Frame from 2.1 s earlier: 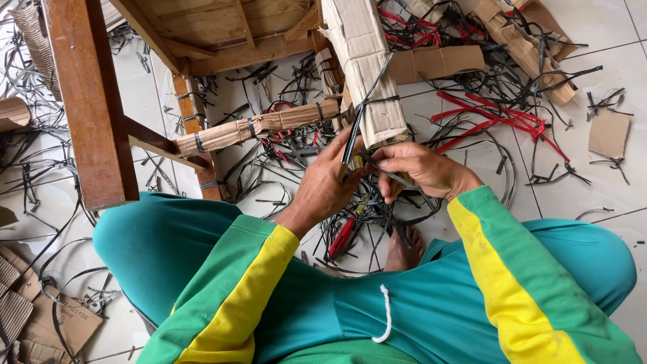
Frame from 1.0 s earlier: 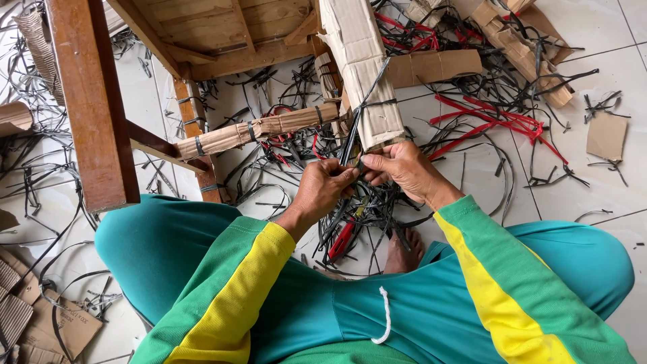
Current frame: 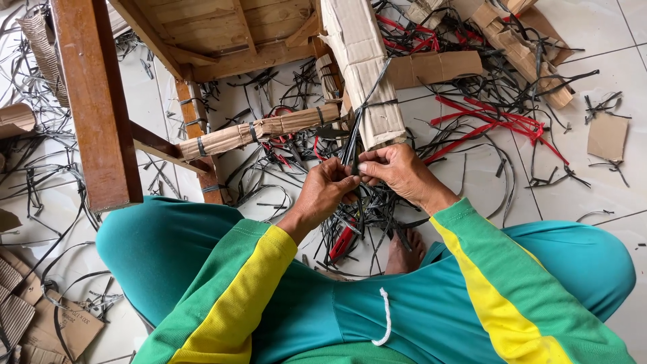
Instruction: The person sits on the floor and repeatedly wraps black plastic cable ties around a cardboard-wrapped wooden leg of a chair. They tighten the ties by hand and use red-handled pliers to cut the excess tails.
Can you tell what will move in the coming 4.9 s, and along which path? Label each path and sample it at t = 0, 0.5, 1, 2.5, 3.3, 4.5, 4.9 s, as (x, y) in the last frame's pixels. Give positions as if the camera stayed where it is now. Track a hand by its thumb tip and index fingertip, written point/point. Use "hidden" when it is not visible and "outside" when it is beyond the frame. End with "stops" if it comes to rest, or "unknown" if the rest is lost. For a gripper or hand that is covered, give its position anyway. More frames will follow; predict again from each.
black plastic tie strip: (356, 171) (361, 161) (370, 171) (356, 150) (368, 147) outside outside
left hand: (361, 176)/(354, 177) (350, 168)/(352, 171) (322, 171)/(322, 173) (330, 108)/(334, 115) (329, 103)/(340, 108) outside/(337, 20) (325, 1)/(301, 24)
right hand: (360, 166)/(358, 163) (370, 158)/(364, 159) (438, 110)/(441, 121) (380, 149)/(379, 157) (389, 145)/(387, 151) (362, 7)/(355, 19) (361, 7)/(349, 15)

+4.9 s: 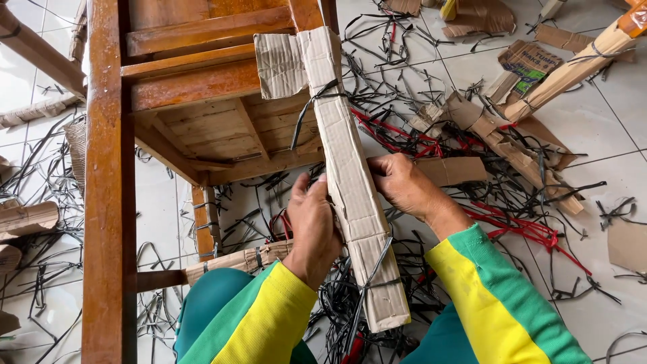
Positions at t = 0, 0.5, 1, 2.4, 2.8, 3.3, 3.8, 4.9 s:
black plastic tie strip: (315, 157) (319, 157) (382, 156) (357, 146) (359, 166) (349, 180) (318, 189) (352, 161)
left hand: (331, 169)/(309, 174) (322, 160)/(271, 129) (371, 161)/(377, 155) (344, 153)/(355, 153) (350, 160)/(355, 162) (324, 171)/(321, 180) (324, 172)/(321, 180) (345, 136)/(338, 150)
right hand: (364, 177)/(353, 186) (389, 167)/(382, 180) (395, 140)/(401, 166) (376, 144)/(359, 129) (364, 149)/(353, 148) (378, 161)/(379, 178) (324, 173)/(327, 193) (372, 144)/(372, 142)

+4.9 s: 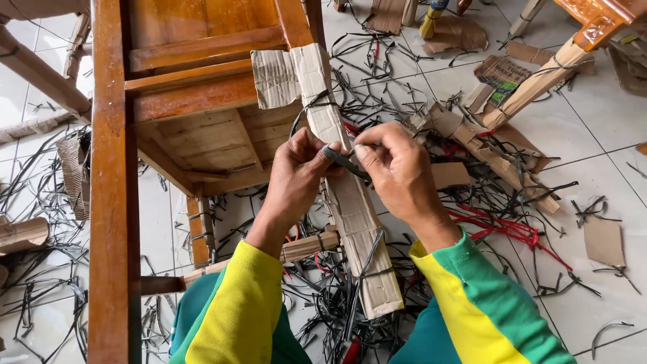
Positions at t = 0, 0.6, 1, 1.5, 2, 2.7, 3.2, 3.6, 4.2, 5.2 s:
black plastic tie strip: (345, 162) (337, 139) (334, 143) (318, 137) (329, 156) (326, 163) (322, 170) (324, 172) (328, 172) (332, 175)
left hand: (337, 139)/(331, 152) (336, 144)/(331, 151) (327, 149)/(330, 155) (304, 141)/(321, 159) (333, 157)/(332, 157) (323, 164)/(325, 161) (321, 178)/(295, 134) (319, 176)/(308, 157) (324, 179)/(322, 181) (304, 175)/(312, 180)
right hand: (362, 146)/(361, 144) (342, 155)/(339, 148) (344, 152)/(342, 155) (327, 164)/(324, 172) (329, 156)/(331, 159) (337, 160)/(332, 159) (328, 166)/(322, 166) (331, 166)/(333, 170) (333, 161)/(340, 167) (356, 167)/(352, 176)

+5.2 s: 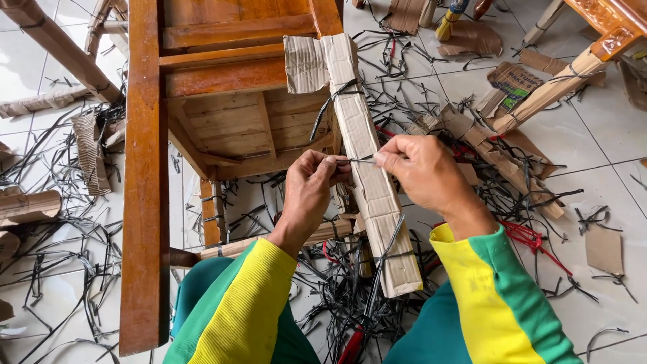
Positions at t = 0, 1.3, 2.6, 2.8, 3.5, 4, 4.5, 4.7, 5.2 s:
red-handled utility knife: (353, 344) (353, 344) (402, 318) (456, 286) (394, 202) (355, 196) (478, 215) (391, 298) (370, 328)
black plastic tie strip: hidden hidden hidden hidden hidden hidden (290, 208) (298, 191) (306, 193)
left hand: (332, 158)/(340, 164) (347, 162)/(341, 168) (342, 160)/(333, 164) (327, 170)/(320, 179) (323, 163)/(321, 172) (326, 158)/(322, 165) (285, 160)/(299, 171) (303, 168)/(310, 168) (311, 167)/(307, 176)
right hand: (384, 152)/(379, 161) (340, 322)/(352, 322) (394, 326)/(398, 325) (465, 304)/(456, 295) (419, 236)/(400, 189) (373, 214)/(352, 176) (479, 230)/(450, 221) (400, 284)/(390, 284) (380, 359)/outside

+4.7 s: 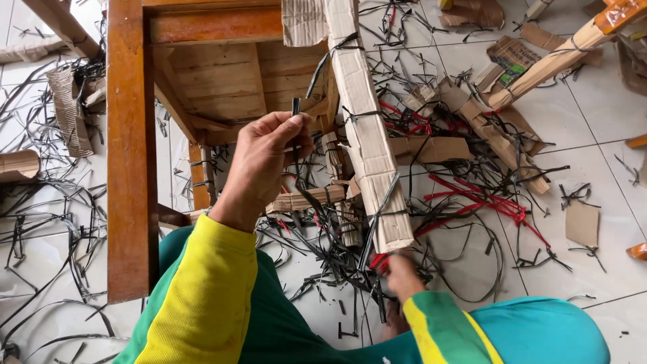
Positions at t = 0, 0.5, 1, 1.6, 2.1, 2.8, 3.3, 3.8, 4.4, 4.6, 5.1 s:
red-handled utility knife: (380, 263) (359, 288) stops
black plastic tie strip: (296, 142) (305, 142) (326, 165) (483, 175) (437, 154) (466, 171) (397, 158) (338, 141) stops
left hand: (302, 117)/(309, 118) (310, 114)/(306, 124) (333, 132)/(328, 138) (350, 137)/(349, 140) (426, 171)/(419, 174) (463, 283)/(443, 281) (357, 166)/(359, 168) (350, 160)/(358, 146) (359, 149)/(351, 145) (372, 144)/(371, 135) (374, 148)/(370, 140)
right hand: (389, 250)/(379, 250) (368, 316)/(358, 323) (323, 206)/(328, 187) (467, 188)/(459, 188) (435, 151)/(422, 152) (488, 141)/(479, 136) (403, 163)/(396, 164) (377, 150)/(365, 144) (377, 154)/(364, 155) (377, 150)/(366, 152) (380, 150)/(370, 154)

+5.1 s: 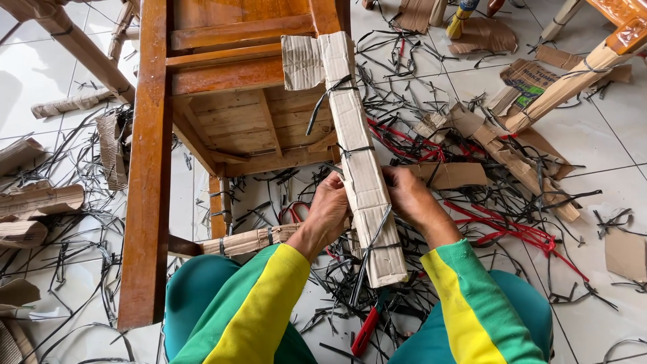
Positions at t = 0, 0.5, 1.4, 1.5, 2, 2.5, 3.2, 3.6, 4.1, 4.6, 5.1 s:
black plastic tie strip: (335, 170) (337, 170) (388, 176) (391, 180) (371, 174) (370, 176) (366, 188) (367, 179) (351, 181) (363, 189) (358, 183)
left hand: (367, 180)/(365, 172) (363, 173)/(364, 173) (340, 182)/(338, 204) (343, 181)/(337, 199) (366, 170)/(362, 179) (369, 186)/(372, 174) (366, 188)/(371, 179) (366, 181)/(363, 184) (365, 178)/(357, 173) (358, 172)/(365, 166) (358, 180)/(358, 173)
right hand: (372, 182)/(364, 186) (379, 176)/(377, 186) (397, 178)/(391, 189) (403, 173)/(400, 188) (373, 174)/(374, 192) (375, 180)/(368, 185) (392, 186)/(388, 160) (374, 159)/(377, 163) (373, 182)/(375, 181) (376, 161)/(361, 152) (370, 156)/(368, 164)

